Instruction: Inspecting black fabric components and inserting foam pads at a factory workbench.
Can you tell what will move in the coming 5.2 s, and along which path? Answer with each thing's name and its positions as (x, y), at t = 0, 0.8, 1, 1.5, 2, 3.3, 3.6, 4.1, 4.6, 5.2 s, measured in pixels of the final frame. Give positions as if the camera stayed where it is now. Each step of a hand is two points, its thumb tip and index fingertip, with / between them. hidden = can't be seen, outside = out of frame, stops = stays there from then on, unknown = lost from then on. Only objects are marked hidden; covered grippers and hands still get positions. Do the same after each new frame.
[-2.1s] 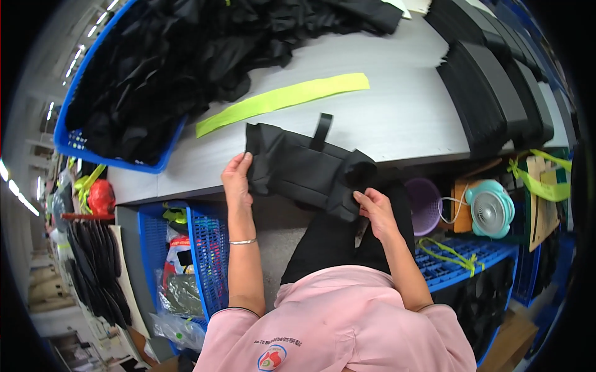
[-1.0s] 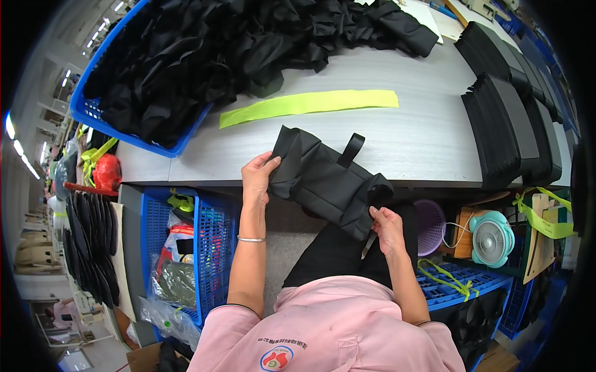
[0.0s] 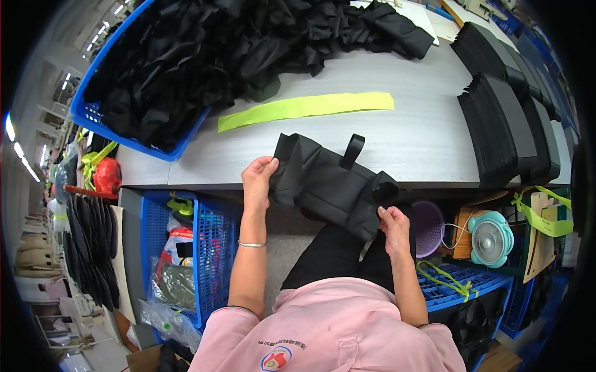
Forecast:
black fabric sleeve with strap loop: (331, 186) (341, 199) (329, 210) (373, 218) (412, 246) hidden hidden hidden hidden hidden
left hand: (275, 162)/(273, 157) (276, 150)/(280, 147) (259, 172)/(264, 165) (293, 222)/(304, 217) (317, 232)/(320, 227) (358, 246)/(360, 243) (354, 248)/(357, 244) (351, 233)/(354, 229) (263, 71)/(262, 67) (391, 180)/(390, 180)
right hand: (380, 209)/(384, 217) (384, 215)/(386, 211) (373, 223)/(373, 214) (410, 248)/(415, 239) (442, 277)/(447, 271) outside outside (421, 169)/(425, 155) (409, 163)/(406, 155) (336, 160)/(332, 150)

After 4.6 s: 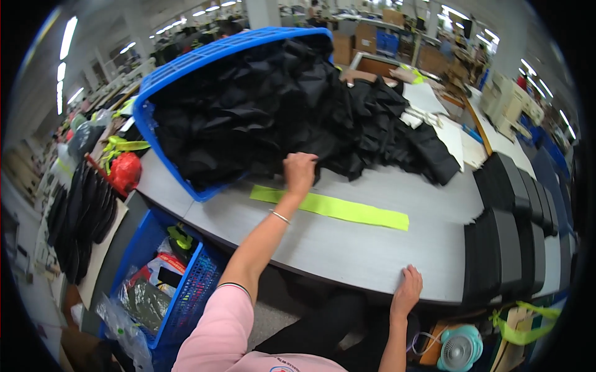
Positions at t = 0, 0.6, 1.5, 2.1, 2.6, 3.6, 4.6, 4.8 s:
black fabric sleeve with strap loop: hidden (380, 243) (382, 336) (379, 332) (418, 316) (334, 280) (348, 360) (347, 357)
left hand: (314, 162)/(314, 158) (388, 294)/(387, 293) (378, 311)/(383, 296) (381, 315)/(385, 305) (388, 366)/(399, 353) (329, 223)/(330, 230) (363, 333)/(365, 337) (359, 322)/(365, 335)
right hand: (406, 280)/(406, 272) (345, 262)/(345, 253) (396, 299)/(395, 277) (345, 261)/(337, 244) (342, 263)/(336, 249) (323, 337)/(322, 330) (370, 343)/(367, 343) (381, 347)/(389, 346)

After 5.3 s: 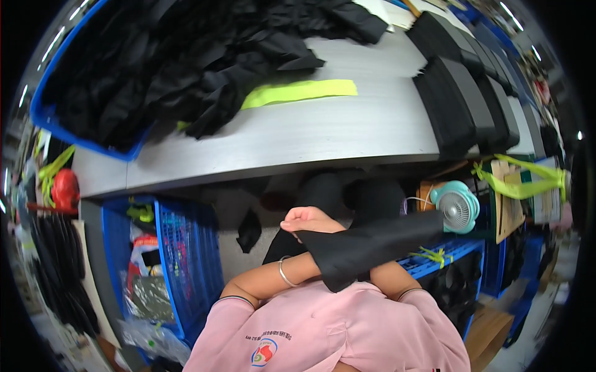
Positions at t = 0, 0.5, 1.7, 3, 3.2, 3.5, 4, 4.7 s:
black fabric sleeve with strap loop: (363, 246) (320, 200) (325, 201) (380, 119) (384, 120) (392, 119) (396, 113) (354, 104)
left hand: (365, 277)/(373, 269) (341, 222)/(334, 216) (339, 217)/(343, 194) (334, 152)/(326, 128) (347, 119)/(331, 104) (358, 113)/(368, 120) (387, 120)/(384, 116) (338, 125)/(329, 118)
right hand: (283, 224)/(288, 227) (378, 192)/(378, 188) (371, 193)/(370, 176) (419, 128)/(421, 124) (371, 135)/(368, 131) (387, 137)/(386, 135) (383, 139)/(377, 130) (383, 133)/(380, 134)

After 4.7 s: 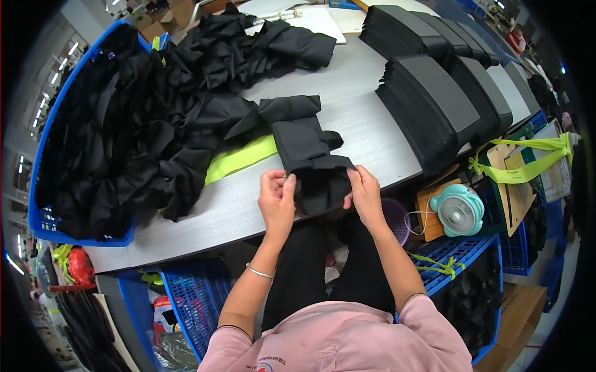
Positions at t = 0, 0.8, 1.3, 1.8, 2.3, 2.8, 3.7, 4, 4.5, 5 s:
black fabric sleeve with strap loop: (305, 153) (312, 152) (312, 152) (312, 152) (312, 152) (323, 156) (357, 192) (351, 196) (347, 200) (333, 182)
dark gray foam pad: (441, 91) (439, 87) (358, 174) (295, 238) (339, 236) hidden hidden hidden hidden hidden
left hand: (294, 181)/(284, 176) (295, 205)/(280, 188) (338, 251)/(337, 200) (310, 267)/(322, 237) (302, 208)/(297, 192) (326, 216)/(345, 202) (327, 253)/(332, 227) (337, 258)/(346, 233) (341, 260)/(343, 232) (298, 240)/(297, 217)
right hand: (347, 173)/(346, 173) (442, 111)/(452, 100) (380, 230)/(386, 223) (346, 278)/(351, 274) (357, 261)/(359, 246) (342, 215)/(342, 203) (372, 220)/(357, 206) (371, 222)/(358, 208) (365, 222)/(352, 211) (323, 230)/(322, 208)

